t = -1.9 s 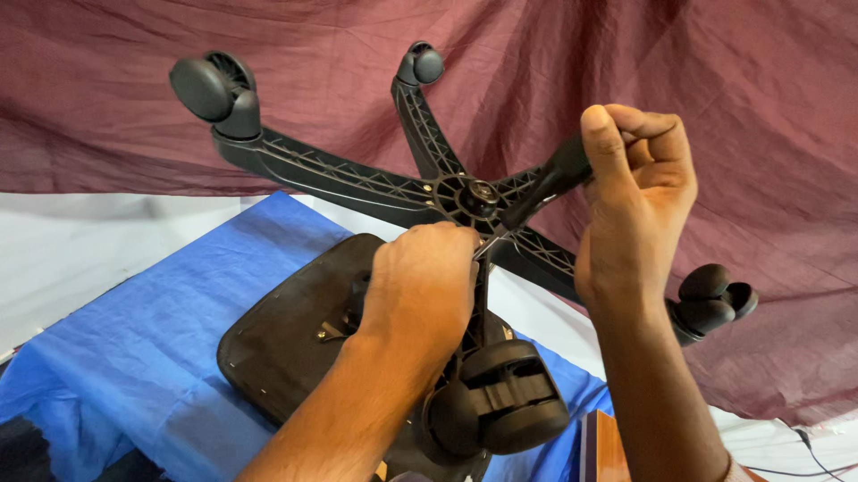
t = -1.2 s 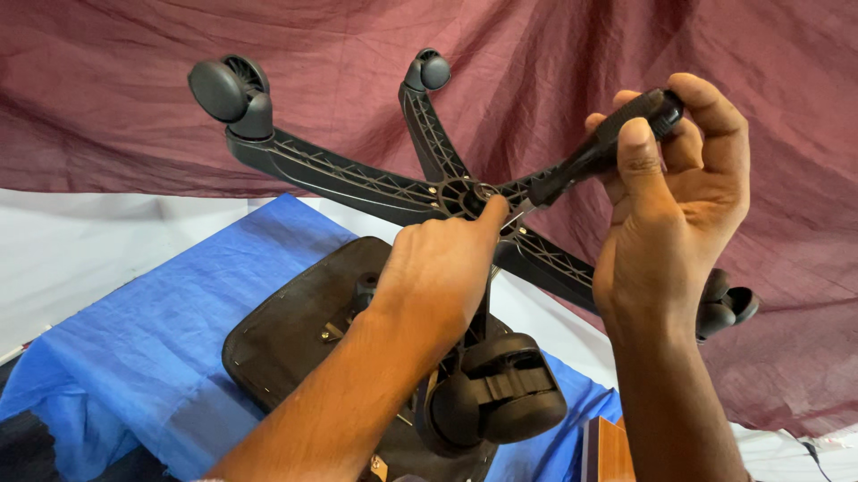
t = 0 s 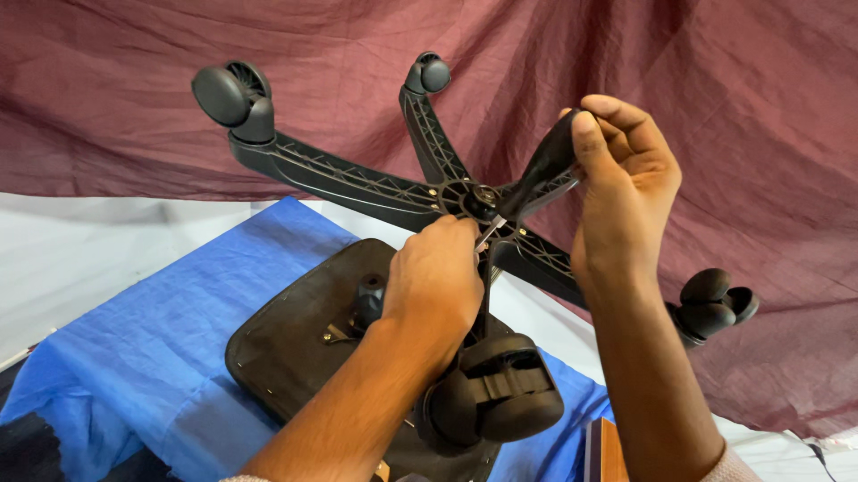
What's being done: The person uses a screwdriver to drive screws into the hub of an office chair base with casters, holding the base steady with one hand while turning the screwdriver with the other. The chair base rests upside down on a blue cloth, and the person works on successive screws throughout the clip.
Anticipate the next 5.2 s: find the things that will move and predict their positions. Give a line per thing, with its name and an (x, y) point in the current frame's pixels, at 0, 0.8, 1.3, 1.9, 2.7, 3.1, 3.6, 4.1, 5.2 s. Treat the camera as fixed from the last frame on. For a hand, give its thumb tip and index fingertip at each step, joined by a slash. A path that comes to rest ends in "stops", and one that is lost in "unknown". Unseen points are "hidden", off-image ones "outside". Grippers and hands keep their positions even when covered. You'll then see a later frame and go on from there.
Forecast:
black-handled screwdriver: (534, 182) (537, 185) (542, 190) (552, 199) (532, 198) (516, 189) (506, 187) (508, 188) (495, 187)
left hand: (464, 256)/(470, 253) (474, 254)/(482, 251) (483, 258)/(487, 248) (485, 264)/(490, 254) (466, 259)/(477, 248) (448, 265)/(452, 268) (447, 262)/(456, 248) (448, 260)/(456, 251) (443, 256)/(449, 245)
right hand: (585, 121)/(589, 106) (582, 112)/(586, 110) (589, 123)/(599, 123) (604, 131)/(615, 129) (594, 143)/(609, 125) (580, 138)/(578, 128) (573, 147)/(562, 127) (573, 138)/(567, 123) (544, 129)/(546, 126)

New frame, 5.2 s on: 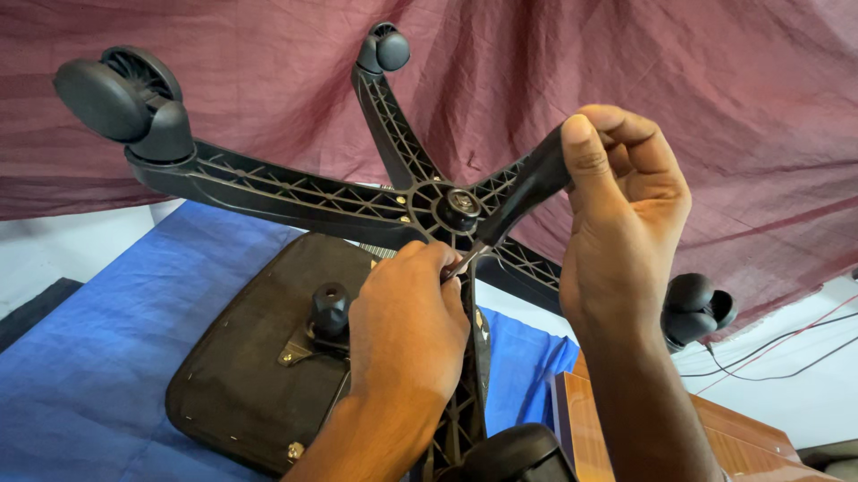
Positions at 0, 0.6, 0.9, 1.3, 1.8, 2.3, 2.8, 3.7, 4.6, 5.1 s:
black-handled screwdriver: (520, 198) (521, 203) (526, 191) (531, 193) (551, 197) (549, 192) (558, 196) (568, 198) (570, 193) (621, 165)
left hand: (452, 273)/(454, 257) (453, 275)/(456, 256) (456, 273)/(455, 261) (463, 272)/(461, 262) (474, 275)/(476, 257) (470, 275)/(474, 253) (472, 279)/(476, 261) (505, 293)/(502, 264) (512, 294)/(510, 273) (513, 250)/(511, 230)
right hand: (585, 129)/(583, 123) (593, 121)/(593, 125) (599, 128)/(592, 114) (591, 115)/(601, 118) (625, 122)/(624, 119) (630, 124)/(626, 110) (645, 150)/(633, 128) (641, 145)/(643, 132) (652, 137)/(639, 113) (705, 119)/(736, 93)

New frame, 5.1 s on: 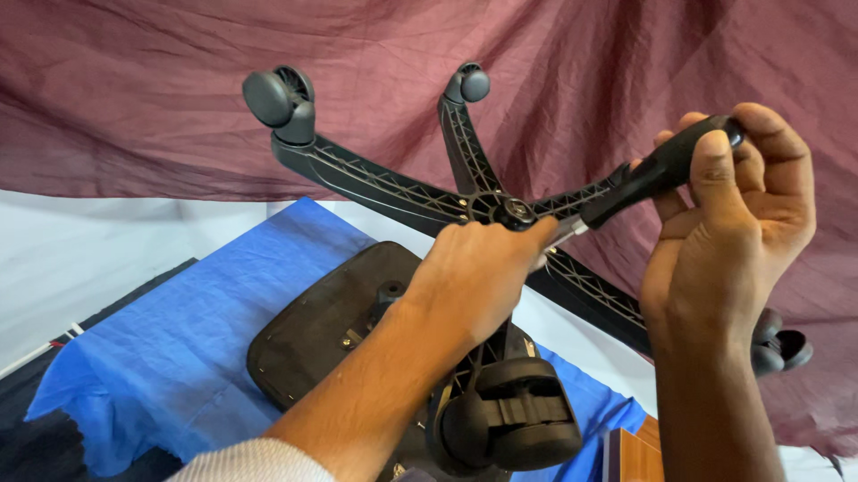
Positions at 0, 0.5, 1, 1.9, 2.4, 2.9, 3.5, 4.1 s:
black-handled screwdriver: (635, 185) (586, 203) (574, 204) (597, 184) (563, 202) (562, 203) (555, 205) (553, 204)
left hand: (537, 259)/(540, 243) (512, 270)/(506, 262) (505, 272)/(500, 264) (503, 255)/(507, 244) (486, 267)/(492, 259) (482, 261)/(490, 256) (482, 262)/(492, 253) (492, 262)/(494, 250)
right hand: (711, 145)/(741, 123) (642, 166)/(658, 142) (629, 171)/(649, 142) (650, 153)/(682, 128) (605, 158)/(628, 147) (619, 149)/(624, 150) (611, 141)/(612, 147) (607, 138)/(610, 145)

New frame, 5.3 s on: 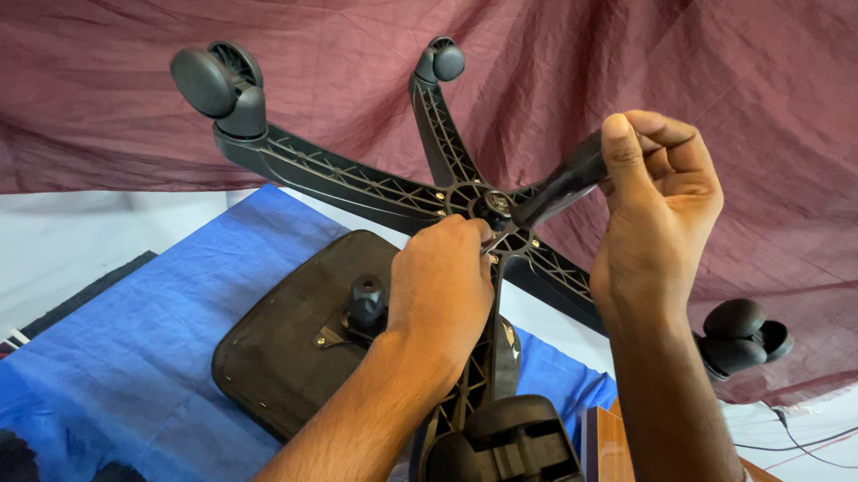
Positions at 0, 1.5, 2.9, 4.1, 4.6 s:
black-handled screwdriver: (552, 194) (556, 192) (567, 183) (598, 171) (572, 182)
left hand: (486, 252)/(489, 239) (486, 255)/(488, 241) (484, 254)/(491, 246) (504, 265)/(512, 240) (505, 256)/(502, 249)
right hand: (620, 119)/(625, 123) (626, 124)/(627, 128) (627, 141)/(640, 118) (634, 138)/(683, 91) (616, 131)/(632, 113)

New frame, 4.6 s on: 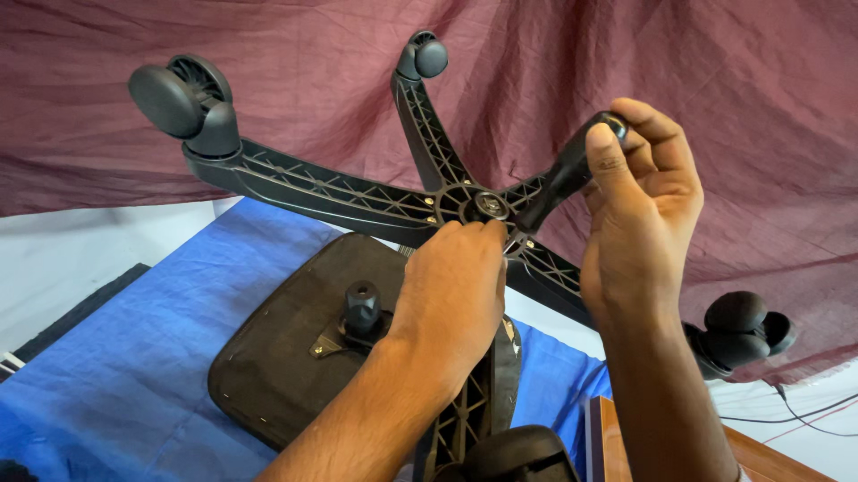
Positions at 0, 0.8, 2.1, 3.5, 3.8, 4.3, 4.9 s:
black-handled screwdriver: (559, 185) (561, 191) (569, 201) (591, 198) (568, 207) (552, 208) (561, 212)
left hand: (496, 262)/(492, 255) (498, 265)/(490, 260) (499, 274)/(492, 269) (501, 285)/(490, 283) (498, 293)/(496, 279) (484, 299)/(474, 301) (495, 305)/(487, 296)
right hand: (602, 131)/(618, 110) (633, 117)/(631, 118) (628, 129)/(643, 123) (671, 151)/(691, 104) (633, 179)/(649, 124) (608, 154)/(616, 111) (634, 164)/(632, 127)

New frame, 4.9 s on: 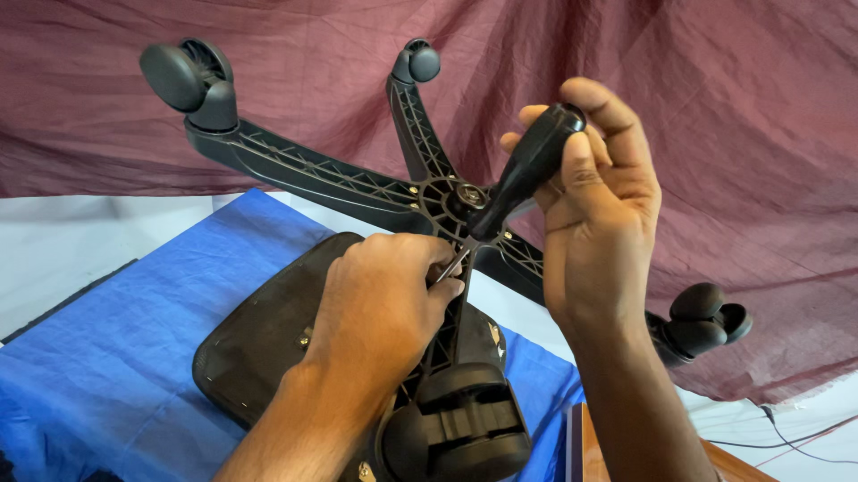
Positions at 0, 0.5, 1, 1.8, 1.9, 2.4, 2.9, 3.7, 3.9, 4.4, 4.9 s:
black-handled screwdriver: (513, 186) (514, 185) (588, 166) (540, 188) (542, 194) (540, 195) (536, 190) (530, 190) (524, 186) (528, 187) (530, 192)
left hand: (458, 280)/(451, 272) (440, 284)/(433, 281) (483, 260)/(491, 243) (465, 273)/(468, 256) (466, 270)/(468, 255) (468, 274)/(464, 262) (460, 264)/(461, 260) (464, 266)/(458, 262) stops
right hand: (575, 139)/(577, 107) (574, 157)/(583, 117) (645, 117)/(685, 77) (604, 154)/(614, 122) (604, 132)/(618, 122) (618, 123)/(610, 130) (628, 140)/(613, 123) (612, 122)/(606, 111) (612, 133)/(598, 113) (609, 137)/(596, 119) (613, 138)/(604, 116)

